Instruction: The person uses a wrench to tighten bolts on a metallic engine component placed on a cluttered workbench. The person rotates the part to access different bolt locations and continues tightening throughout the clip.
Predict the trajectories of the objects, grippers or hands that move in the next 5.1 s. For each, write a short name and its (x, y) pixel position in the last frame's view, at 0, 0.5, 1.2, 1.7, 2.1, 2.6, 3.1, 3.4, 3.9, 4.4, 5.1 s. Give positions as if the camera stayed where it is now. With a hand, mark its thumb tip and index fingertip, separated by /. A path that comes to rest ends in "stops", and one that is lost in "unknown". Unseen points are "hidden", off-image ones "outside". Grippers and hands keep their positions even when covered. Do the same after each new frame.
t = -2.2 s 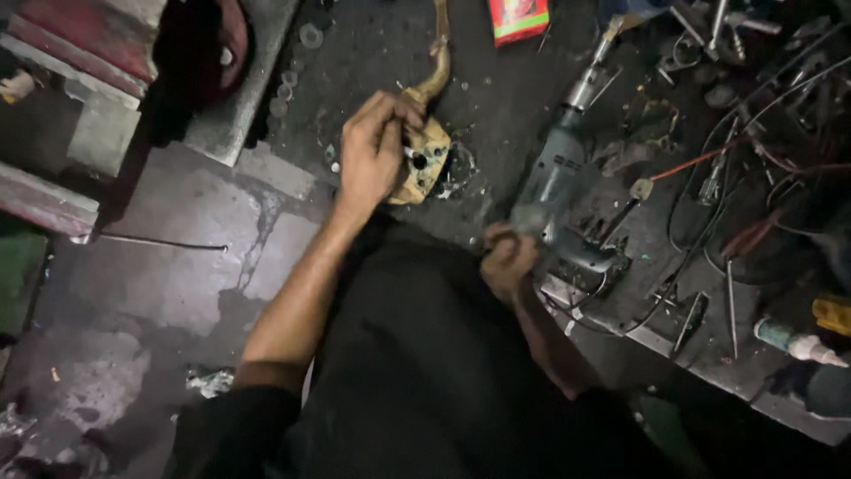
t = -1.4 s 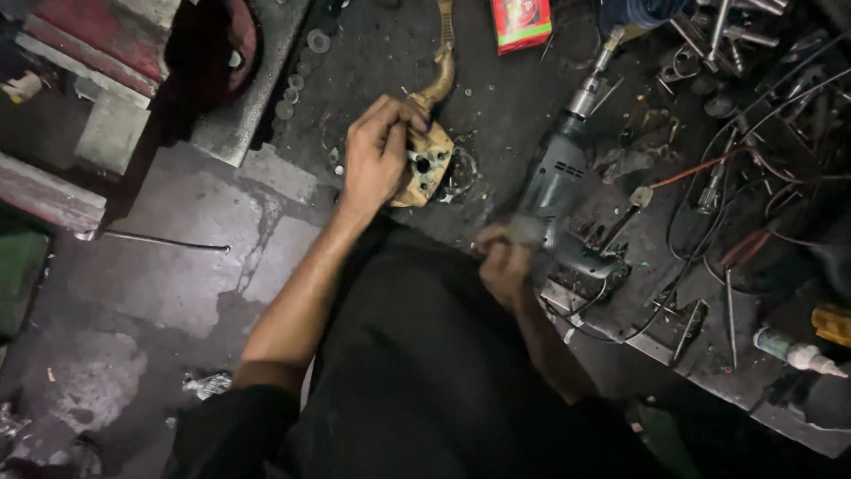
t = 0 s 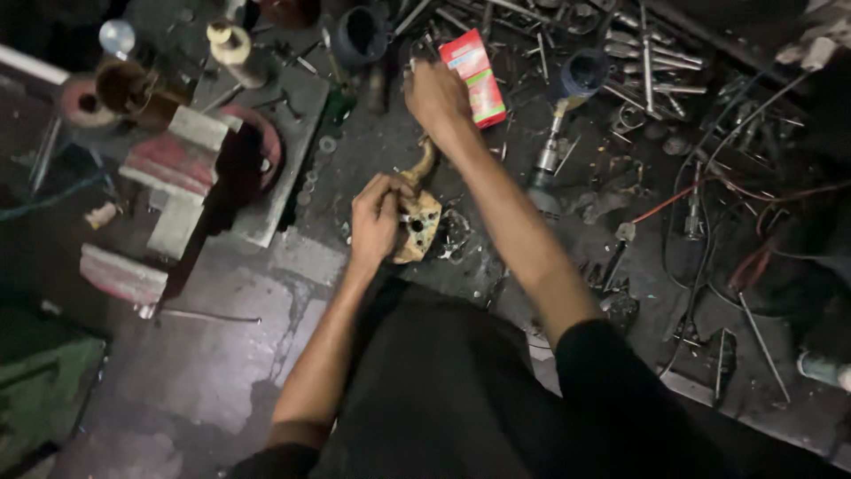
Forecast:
thin flat metal scraper blade: (414, 67) (428, 141) (450, 250) (446, 239) (470, 225) (442, 256) (466, 181) (445, 233) (438, 240) (431, 247) (438, 226)
steel engine valve: (471, 176) (438, 183) stops
red and green carton: (479, 79) (455, 88) (480, 108) stops
right hand: (409, 80)/(419, 79) (456, 56)/(459, 40) (456, 262)/(461, 255) (454, 249)/(466, 246) (472, 229)/(478, 225) (441, 261)/(453, 255) (472, 197)/(493, 207) (449, 240)/(457, 233) (460, 224)/(469, 223) (433, 255)/(447, 245) (440, 230)/(454, 224)

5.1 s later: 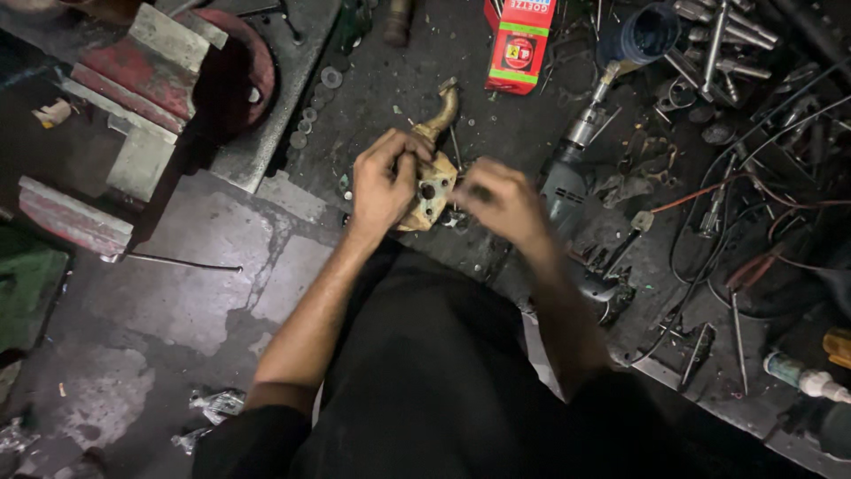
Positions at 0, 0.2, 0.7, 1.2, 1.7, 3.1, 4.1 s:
brass-colored engine head with curved pipe: (427, 185) (428, 188) (426, 178) (424, 179) (425, 180) (418, 159) (424, 169)
thin flat metal scraper blade: (449, 196) (444, 206) (483, 148) (441, 203) (492, 147) (438, 193) (440, 183)
left hand: (404, 154)/(422, 154) (405, 154)/(422, 153) (403, 147)/(420, 145) (399, 147)/(418, 145) (402, 141)/(419, 139) (400, 139)/(413, 138) (396, 143)/(411, 147)
right hand: (448, 194)/(465, 190) (448, 197)/(465, 190) (484, 167)/(498, 171) (446, 211)/(454, 201) (493, 159)/(504, 159) (442, 194)/(448, 184) (440, 193)/(444, 183)

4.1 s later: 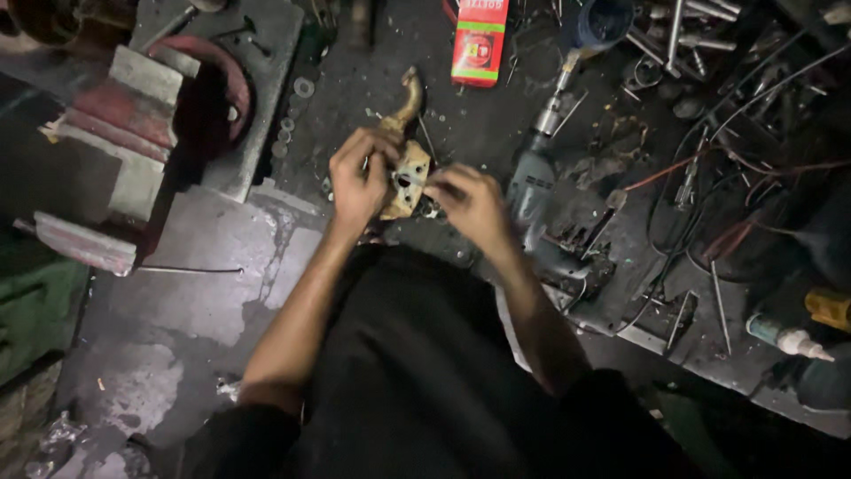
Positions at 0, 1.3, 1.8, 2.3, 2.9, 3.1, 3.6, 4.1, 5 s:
thin flat metal scraper blade: (423, 185) (419, 182) (418, 175) (422, 167) (419, 196) (436, 180) (434, 196) (435, 190) (423, 204)
right hand: (423, 195)/(426, 184) (421, 183)/(422, 172) (421, 185)/(422, 174) (424, 181)/(427, 169) (429, 203)/(429, 192) (443, 195)/(444, 184) (443, 193)/(444, 182) (447, 198)/(447, 189) (432, 201)/(432, 191)

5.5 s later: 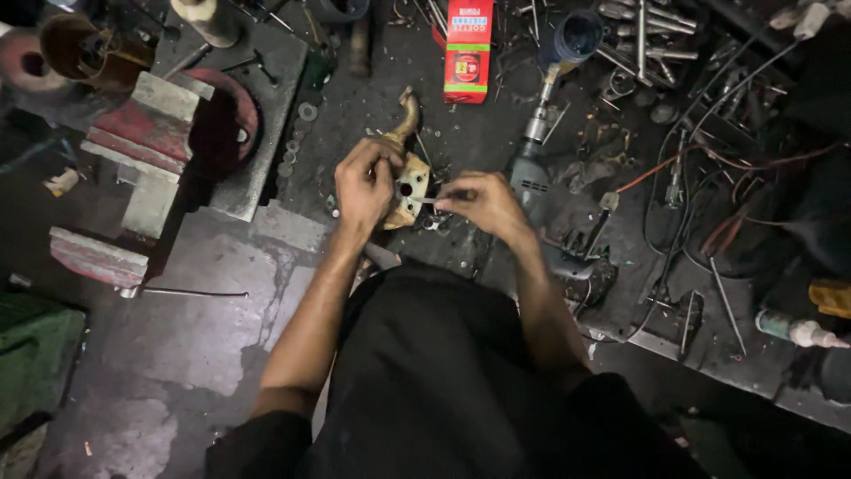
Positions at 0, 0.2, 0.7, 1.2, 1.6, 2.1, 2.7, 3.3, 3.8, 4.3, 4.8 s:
brass-colored engine head with curved pipe: (406, 184) (402, 193) (412, 188) (420, 184) stops
thin flat metal scraper blade: (427, 201) (422, 223) (451, 192) (443, 221) (441, 221) (445, 215) (443, 222) (429, 218) (425, 216) (425, 219) (431, 214)
left hand: (379, 160)/(393, 161) (380, 170)/(395, 170) (395, 180)/(402, 148) (449, 211)/(403, 153) (445, 209)/(411, 160) (445, 207)/(415, 161) (444, 208)/(415, 161) (433, 211)/(418, 160) (432, 215)/(421, 166) stops
right hand: (438, 204)/(439, 193) (432, 218)/(434, 206) (458, 205)/(463, 194) (443, 224)/(449, 214) (446, 222)/(451, 215) (451, 220)/(453, 214) (450, 220)/(452, 216) (436, 223)/(443, 222) (434, 226)/(441, 225) stops

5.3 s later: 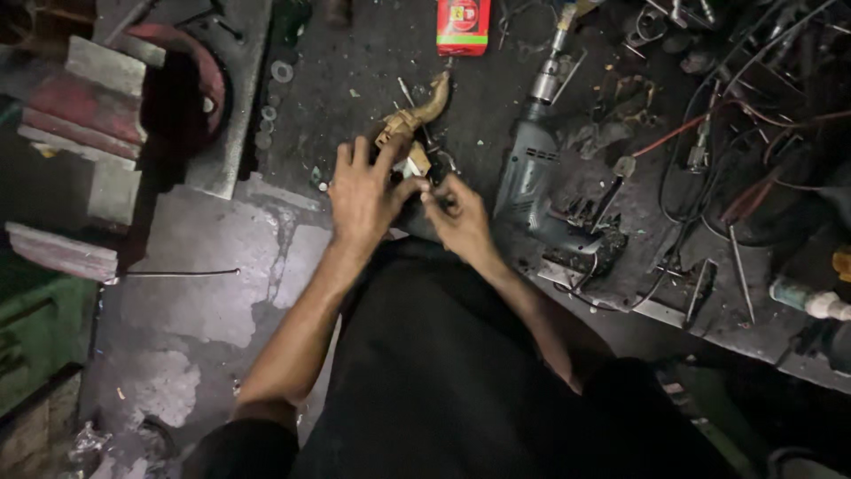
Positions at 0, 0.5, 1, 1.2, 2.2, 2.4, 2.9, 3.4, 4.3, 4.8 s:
brass-colored engine head with curved pipe: (408, 153) (408, 159) (415, 160) (415, 160) (417, 159) (415, 155) (419, 153) (407, 129) stops
thin flat metal scraper blade: (418, 173) (454, 153) (431, 197) (430, 195) (426, 189) (425, 175) (426, 165) (443, 158) stops
left hand: (418, 189)/(401, 136) (407, 172)/(388, 127) (441, 183)/(389, 123) (439, 192)/(392, 120) (439, 186)/(401, 123) (436, 179)/(398, 121) (440, 171)/(405, 121) (451, 162)/(410, 130) stops
right hand: (421, 202)/(431, 207) (457, 177)/(464, 179) (435, 199)/(450, 196) (435, 198)/(450, 197) (436, 191)/(448, 189) (433, 188)/(444, 186) (438, 183)/(451, 178) (453, 174)/(467, 172) stops

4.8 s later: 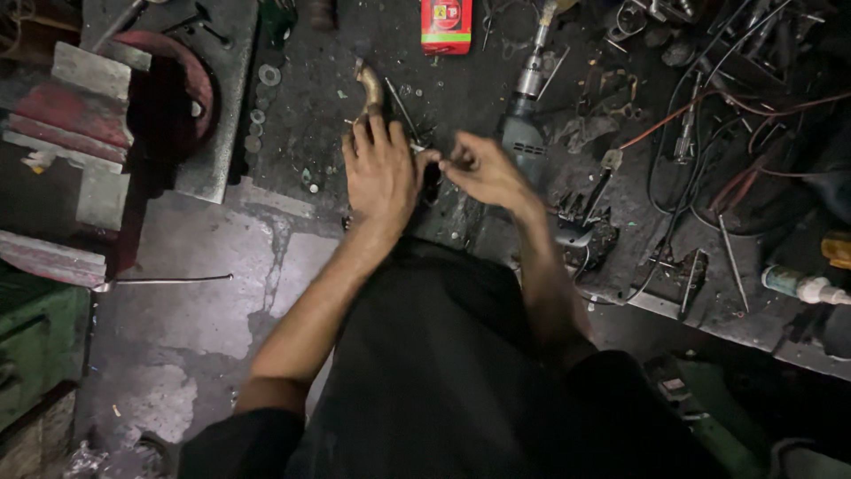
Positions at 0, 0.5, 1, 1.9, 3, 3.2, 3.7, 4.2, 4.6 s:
brass-colored engine head with curved pipe: (386, 133) (390, 136) (391, 135) (391, 131) (390, 129) (389, 129) (390, 131) (403, 161) (400, 170)
thin flat metal scraper blade: (428, 154) (423, 160) (427, 158) (424, 152) (425, 146) (423, 147) (423, 148) (437, 167) (430, 179)
left hand: (434, 158)/(390, 127) (433, 159)/(390, 129) (434, 156)/(391, 124) (433, 154)/(389, 125) (432, 157)/(391, 125) (432, 156)/(392, 125) (436, 157)/(393, 126) (432, 188)/(408, 122) (395, 139)/(393, 106)

